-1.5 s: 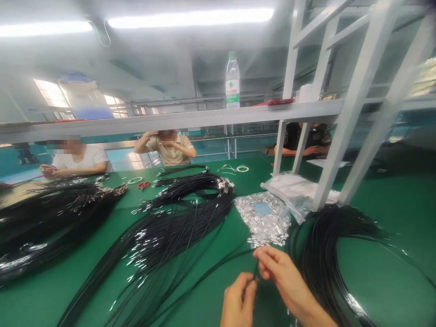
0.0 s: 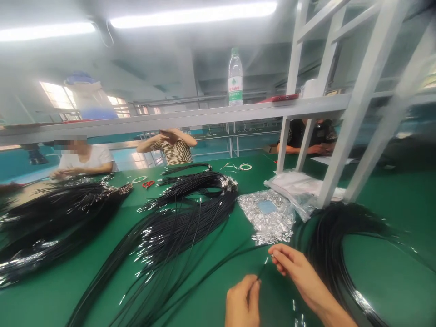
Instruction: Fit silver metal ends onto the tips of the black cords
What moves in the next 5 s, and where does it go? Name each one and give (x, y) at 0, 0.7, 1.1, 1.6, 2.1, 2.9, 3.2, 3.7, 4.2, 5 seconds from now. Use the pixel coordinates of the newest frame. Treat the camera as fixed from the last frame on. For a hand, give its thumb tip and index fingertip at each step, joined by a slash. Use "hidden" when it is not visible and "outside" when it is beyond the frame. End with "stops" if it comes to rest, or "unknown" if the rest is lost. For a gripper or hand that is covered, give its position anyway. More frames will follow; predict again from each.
silver metal end: (266, 261) (270, 269) (271, 266) (267, 263) (269, 266) (265, 266) (266, 264) (268, 261) (263, 257) (263, 256)
right hand: (271, 250)/(269, 256) (268, 261)/(268, 272) (280, 250)/(276, 248) (276, 253)/(274, 253) (268, 254)/(266, 260) (266, 259)/(262, 262) (259, 263)/(257, 266) (280, 246)/(275, 243) (277, 244)/(271, 247) (276, 243)/(271, 245)

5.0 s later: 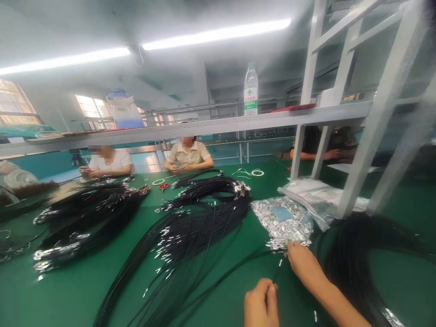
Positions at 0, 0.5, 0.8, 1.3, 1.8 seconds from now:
black cord: (275, 281) (273, 281) (274, 281) (283, 290) (283, 294)
silver metal end: (281, 263) (280, 263) (281, 264) (292, 275) (291, 279)
left hand: (270, 284)/(277, 294) (270, 284)/(277, 293) (271, 285)/(279, 295) (278, 292)/(287, 307) (279, 295)/(288, 309)
right hand: (294, 251)/(289, 253) (289, 255)/(283, 254) (289, 257)/(282, 259) (295, 266)/(294, 271) (289, 276)/(287, 277)

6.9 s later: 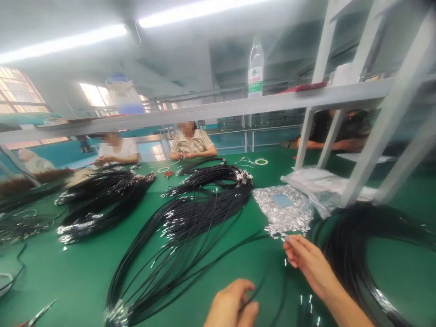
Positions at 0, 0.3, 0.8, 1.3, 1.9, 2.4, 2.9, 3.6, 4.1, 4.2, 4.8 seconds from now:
black cord: hidden (267, 256) (269, 256) (271, 259) (270, 261) (274, 265) (275, 266) (277, 269) (277, 272) (276, 269) (276, 265)
silver metal end: hidden hidden (280, 241) (282, 243) (282, 248) (286, 253) (287, 255) (286, 255) (285, 259) stops
handful of silver metal ends: (289, 243) (294, 245) (292, 256) (297, 256) (296, 260) hidden hidden hidden hidden hidden (289, 253)
right hand: (289, 238)/(286, 245) (297, 239)/(294, 248) (291, 246)/(284, 241) (292, 244)/(286, 241) (289, 243)/(284, 245) (288, 244)/(283, 251) (288, 244)/(284, 254) (284, 250)/(286, 260) (285, 252)/(288, 261) (285, 252)/(288, 262) (286, 251)/(281, 252)

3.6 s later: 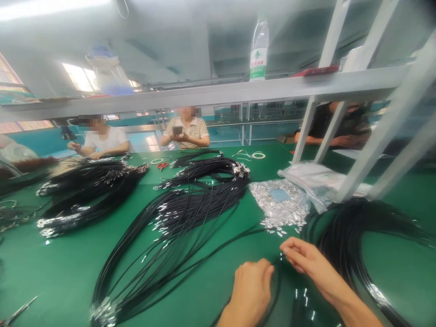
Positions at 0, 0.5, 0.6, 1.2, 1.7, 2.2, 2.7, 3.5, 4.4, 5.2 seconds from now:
black cord: (272, 263) (272, 267) (272, 264) (271, 260) (274, 259) (271, 251) (272, 251) (275, 255) (276, 255) (270, 257)
silver metal end: (282, 251) (281, 255) (282, 255) (281, 257) (275, 255) stops
handful of silver metal ends: hidden hidden hidden (286, 249) (285, 249) (294, 252) (291, 243) (291, 239) (283, 246) (280, 245)
left hand: (267, 267)/(273, 279) (270, 267)/(279, 287) (270, 265)/(277, 279) (269, 260)/(273, 274) (275, 260)/(274, 274) (272, 253)/(272, 252) (273, 253)/(277, 260) (278, 256)/(280, 266) (276, 258)/(282, 266) (270, 262)/(279, 265)
right hand: (281, 246)/(282, 254) (282, 247)/(284, 256) (281, 247)/(283, 256) (283, 247)/(277, 248) (280, 252)/(273, 252) (294, 251)/(289, 239) (290, 240)/(283, 235) (293, 237)/(288, 236) (285, 244)/(281, 245) (275, 250)/(272, 251)

